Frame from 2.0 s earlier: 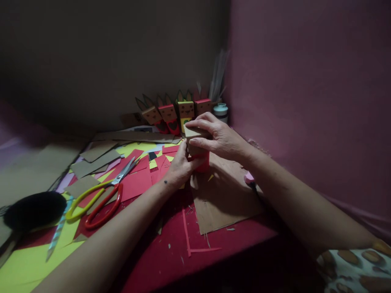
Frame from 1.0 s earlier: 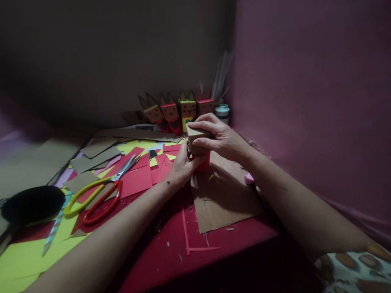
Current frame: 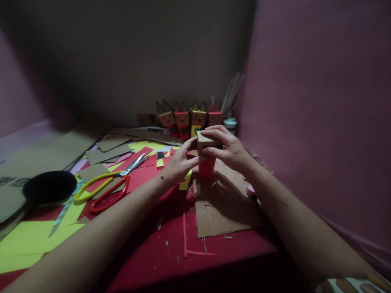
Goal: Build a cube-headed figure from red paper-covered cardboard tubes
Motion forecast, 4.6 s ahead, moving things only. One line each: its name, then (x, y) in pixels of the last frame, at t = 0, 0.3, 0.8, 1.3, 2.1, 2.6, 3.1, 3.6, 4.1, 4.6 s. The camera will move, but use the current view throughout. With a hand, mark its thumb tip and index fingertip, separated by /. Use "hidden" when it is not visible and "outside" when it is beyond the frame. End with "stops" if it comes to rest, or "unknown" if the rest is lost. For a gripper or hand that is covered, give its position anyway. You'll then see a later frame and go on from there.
cube-headed figure with red tube body: (207, 153) (208, 153) (208, 153) (208, 153) (209, 152) (208, 151) (208, 150) (210, 149) (199, 140) (205, 140)
left hand: (209, 156)/(206, 138) (207, 156)/(206, 139) (209, 157)/(207, 139) (209, 158)/(207, 141) (207, 173)/(209, 163) (213, 173)/(212, 149) (214, 170)/(212, 148) (215, 172)/(211, 149) (212, 162)/(207, 148) (214, 164)/(207, 143)
right hand: (202, 150)/(198, 135) (207, 152)/(202, 133) (209, 153)/(204, 133) (209, 156)/(204, 134) (210, 156)/(205, 134) (210, 156)/(204, 133) (210, 156)/(204, 133) (210, 156)/(211, 118) (202, 157)/(199, 135) (204, 148)/(209, 132)

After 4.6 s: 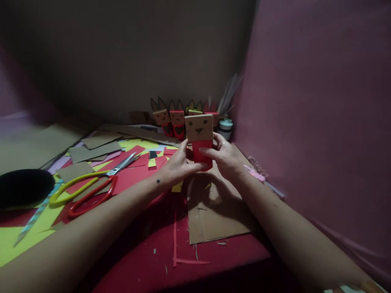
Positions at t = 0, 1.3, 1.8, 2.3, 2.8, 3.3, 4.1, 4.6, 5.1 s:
cube-headed figure with red tube body: (200, 140) (207, 148) (207, 148) (205, 154) (207, 154) (208, 151) stops
left hand: (209, 166)/(202, 144) (210, 167)/(205, 148) (208, 166)/(205, 148) (192, 154)/(193, 150) (192, 155)/(193, 154) (192, 155)/(192, 153) (190, 159)/(187, 153) (192, 164)/(191, 155) (203, 170)/(205, 153)
right hand: (199, 149)/(205, 133) (216, 133)/(218, 128) (212, 135)/(217, 129) (211, 136)/(214, 134) (211, 137)/(215, 131) (209, 140)/(219, 124) (212, 148)/(218, 123) (217, 150)/(220, 121) (220, 136)/(226, 125)

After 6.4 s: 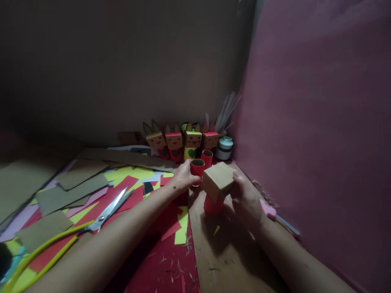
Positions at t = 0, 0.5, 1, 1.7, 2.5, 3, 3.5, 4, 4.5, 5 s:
cube-headed figure with red tube body: (217, 188) (218, 191) (225, 188) stops
red paper-covered tube: (197, 172) (194, 180) (181, 171) (186, 174) (173, 178) (210, 236) (214, 234) (214, 236) (216, 243) (215, 239)
red paper-covered tube: (207, 159) (207, 159) (207, 159) (218, 130) (213, 232) (240, 235) (238, 239) (236, 243) (239, 245) (234, 243)
left hand: (202, 182)/(198, 167) (199, 191)/(198, 175) (190, 181)/(185, 170) (192, 184)/(188, 172) (187, 191)/(183, 177) (221, 260)/(221, 222) (225, 253)/(218, 225) (221, 250)/(217, 225) (225, 256)/(220, 227) (224, 256)/(220, 230)
right hand: (234, 172)/(220, 170) (239, 166)/(225, 167) (226, 151)/(226, 148) (224, 137)/(225, 133) (229, 235)/(231, 226) (246, 249)/(245, 210) (240, 265)/(233, 232) (235, 273)/(232, 229) (234, 274)/(233, 228) (231, 277)/(227, 231)

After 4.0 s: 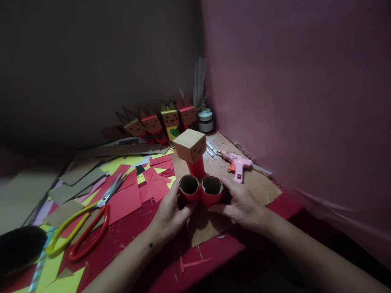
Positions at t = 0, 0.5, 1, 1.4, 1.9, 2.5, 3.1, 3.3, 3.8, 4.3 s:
red paper-covered tube: (189, 190) (190, 194) (190, 191) (191, 191) (189, 197) (179, 193) (172, 187) (170, 184) (176, 185) (183, 187)
red paper-covered tube: (211, 191) (214, 193) (211, 193) (212, 193) (226, 182) (228, 182) (227, 186) (227, 188) (226, 193) (225, 197)
left hand: (198, 198)/(195, 182) (201, 201)/(197, 183) (201, 201)/(197, 185) (201, 202)/(198, 186) (190, 204)/(194, 186) (170, 192)/(187, 187) (177, 196)/(178, 187) (176, 192)/(176, 183) (183, 194)/(181, 181) (192, 197)/(191, 181)
right hand: (207, 209)/(204, 180) (208, 210)/(205, 180) (207, 213)/(201, 184) (207, 212)/(203, 182) (228, 189)/(216, 176) (230, 184)/(218, 172) (230, 191)/(213, 175) (229, 196)/(215, 178) (227, 204)/(214, 183) (226, 212)/(214, 187)

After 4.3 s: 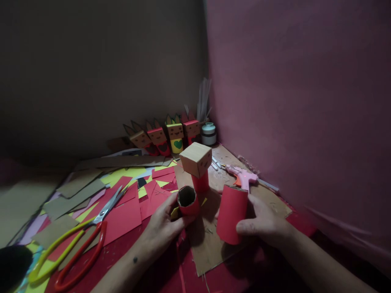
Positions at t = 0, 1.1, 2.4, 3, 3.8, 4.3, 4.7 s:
red paper-covered tube: (188, 202) (171, 175) (171, 181) stops
red paper-covered tube: (232, 214) (225, 205) (170, 195) (169, 149) (181, 159) stops
left hand: (197, 214)/(196, 196) (181, 184)/(178, 174) (176, 211)/(182, 192) (171, 157)/(169, 146) (175, 165)/(184, 157) (176, 168)/(186, 156) (172, 170)/(179, 149)
right hand: (236, 233)/(221, 203) (220, 218)/(217, 195) (210, 206)/(209, 188) (198, 183)/(201, 162) unknown

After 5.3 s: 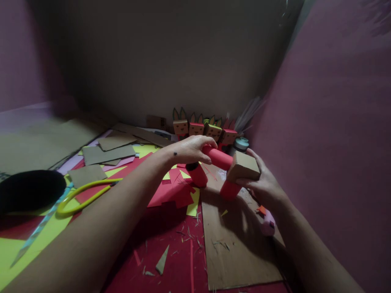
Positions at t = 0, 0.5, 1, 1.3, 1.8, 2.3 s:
left hand: (209, 162)/(215, 153) (214, 165)/(218, 155) (215, 163)/(217, 155) (219, 161)/(216, 157) (217, 154)/(213, 157) (214, 146)/(212, 149)
right hand: (236, 181)/(247, 150) (235, 178)/(252, 149) (235, 176)/(254, 149) (236, 179)/(255, 150) (234, 181)/(249, 150) (232, 181)/(245, 149)

